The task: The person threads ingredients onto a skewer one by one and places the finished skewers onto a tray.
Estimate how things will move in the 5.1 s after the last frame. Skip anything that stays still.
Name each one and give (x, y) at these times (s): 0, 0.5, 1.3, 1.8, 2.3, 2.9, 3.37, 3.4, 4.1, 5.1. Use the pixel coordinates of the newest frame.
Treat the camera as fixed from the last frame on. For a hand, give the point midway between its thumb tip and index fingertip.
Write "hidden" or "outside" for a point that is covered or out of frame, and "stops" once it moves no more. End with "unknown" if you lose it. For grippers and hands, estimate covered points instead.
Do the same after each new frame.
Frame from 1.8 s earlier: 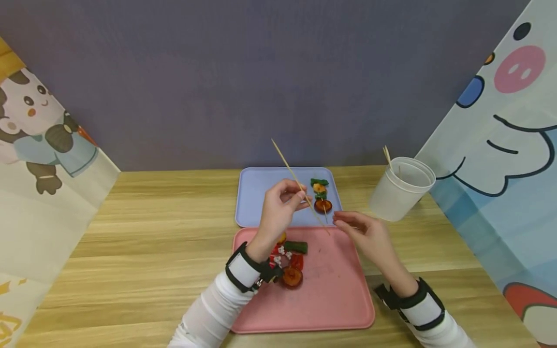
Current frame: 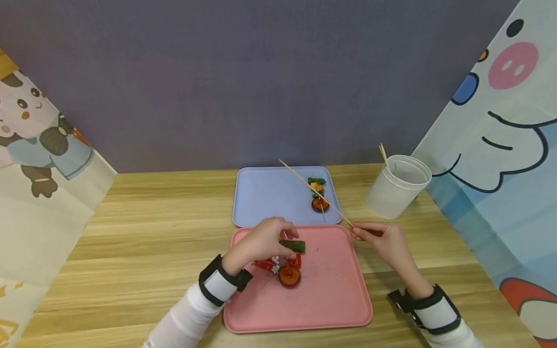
wooden skewer: (317, 193) (323, 193) (325, 193) (325, 194) (327, 188) (323, 184) (318, 180) (318, 180) (310, 183) (308, 190)
brown mushroom cap: (290, 276) (290, 276) (292, 276) (292, 275) (292, 253) (282, 206) (270, 180) (269, 179) (253, 165) (257, 168)
left hand: (299, 249) (293, 275) (290, 284) (290, 283) (292, 261) (285, 212) (275, 179) (274, 178) (261, 165) (265, 168)
right hand: (359, 230) (364, 227) (365, 226) (366, 225) (371, 220) (369, 214) (366, 210) (366, 210) (362, 211) (360, 215)

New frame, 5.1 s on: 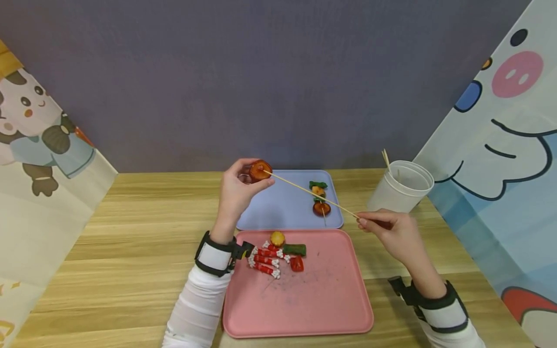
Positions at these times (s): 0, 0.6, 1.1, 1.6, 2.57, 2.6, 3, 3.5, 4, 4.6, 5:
wooden skewer: (311, 193) (312, 190) (310, 191) (304, 191) (301, 191) stops
brown mushroom cap: (260, 171) (267, 169) (272, 171) (283, 181) (300, 192) (300, 192) (300, 191) (306, 195) (311, 199) (317, 209) (320, 210)
left hand: (268, 171) (268, 168) (272, 171) (286, 180) (305, 193) (305, 193) (305, 193) (311, 196) (317, 202) (323, 212) (325, 213)
right hand: (362, 220) (362, 219) (360, 218) (356, 221) (350, 224) (350, 224) (350, 224) (348, 224) (346, 225) (342, 227) (340, 228)

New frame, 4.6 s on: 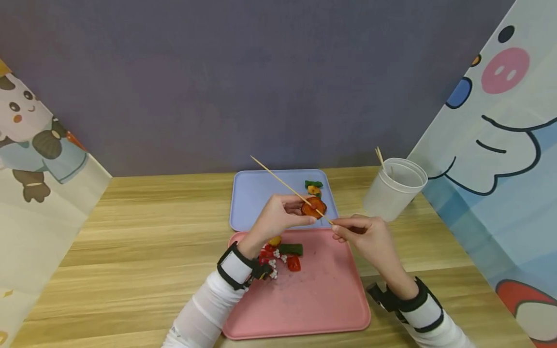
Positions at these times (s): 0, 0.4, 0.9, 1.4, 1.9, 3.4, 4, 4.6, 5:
wooden skewer: (293, 191) (292, 190) (294, 190) (307, 189) (323, 191) (331, 192) (329, 193) (324, 190) (318, 190)
brown mushroom cap: (312, 208) (315, 209) (318, 209) (331, 208) (346, 210) (352, 209) (351, 210) (347, 207) (342, 206)
red pepper piece: (293, 264) (293, 264) (293, 264) (293, 264) (293, 264) (295, 263) (296, 263) (289, 222) (276, 194)
left hand: (318, 210) (320, 212) (322, 213) (310, 236) (304, 256) (297, 266) (297, 266) (291, 226) (277, 197)
right hand: (337, 226) (336, 226) (339, 226) (352, 224) (366, 224) (371, 223) (370, 224) (367, 220) (363, 218)

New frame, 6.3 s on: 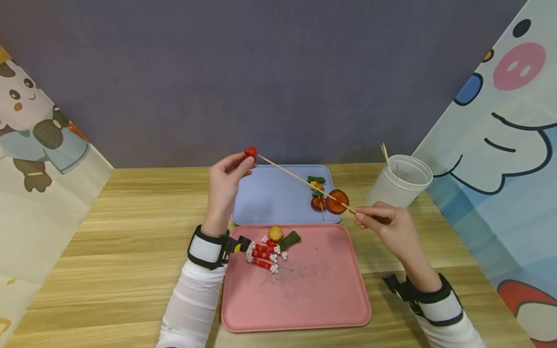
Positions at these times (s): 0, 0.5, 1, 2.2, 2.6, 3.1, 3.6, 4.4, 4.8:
red pepper piece: (251, 153) (251, 154) (251, 154) (253, 156) (255, 157) (255, 160) (256, 160) (258, 164) (257, 164)

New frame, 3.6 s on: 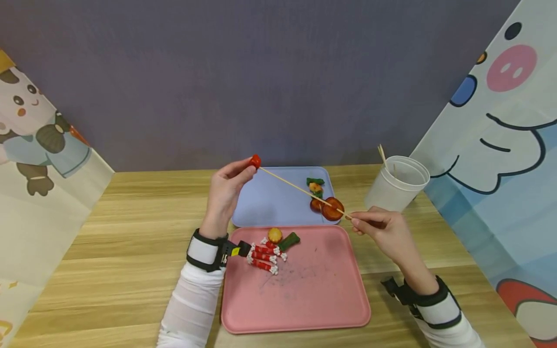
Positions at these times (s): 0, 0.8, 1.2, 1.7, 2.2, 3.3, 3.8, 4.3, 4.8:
brown mushroom cap: (332, 209) (332, 209) (332, 210) (330, 212) (330, 212) (327, 216) (328, 216) (325, 219) (325, 221)
right hand: (355, 219) (355, 220) (354, 221) (352, 223) (352, 224) (349, 226) (350, 226) (348, 231) (346, 232)

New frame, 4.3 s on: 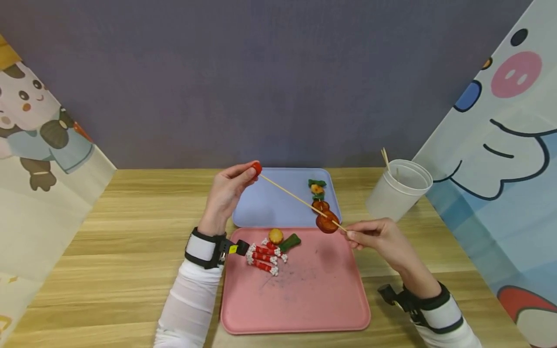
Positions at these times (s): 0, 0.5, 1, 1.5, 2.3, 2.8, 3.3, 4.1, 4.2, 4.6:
brown mushroom cap: (327, 221) (327, 222) (319, 223) (322, 222) (322, 222) (320, 224) stops
red pepper piece: (256, 168) (257, 170) (283, 185) (282, 185) (285, 190) (291, 194) (291, 196) (293, 206) stops
left hand: (255, 166) (255, 169) (281, 186) (285, 188) (289, 193) (293, 197) (292, 199) (300, 199) stops
right hand: (350, 234) (348, 235) (339, 237) (342, 236) (340, 237) (339, 237) stops

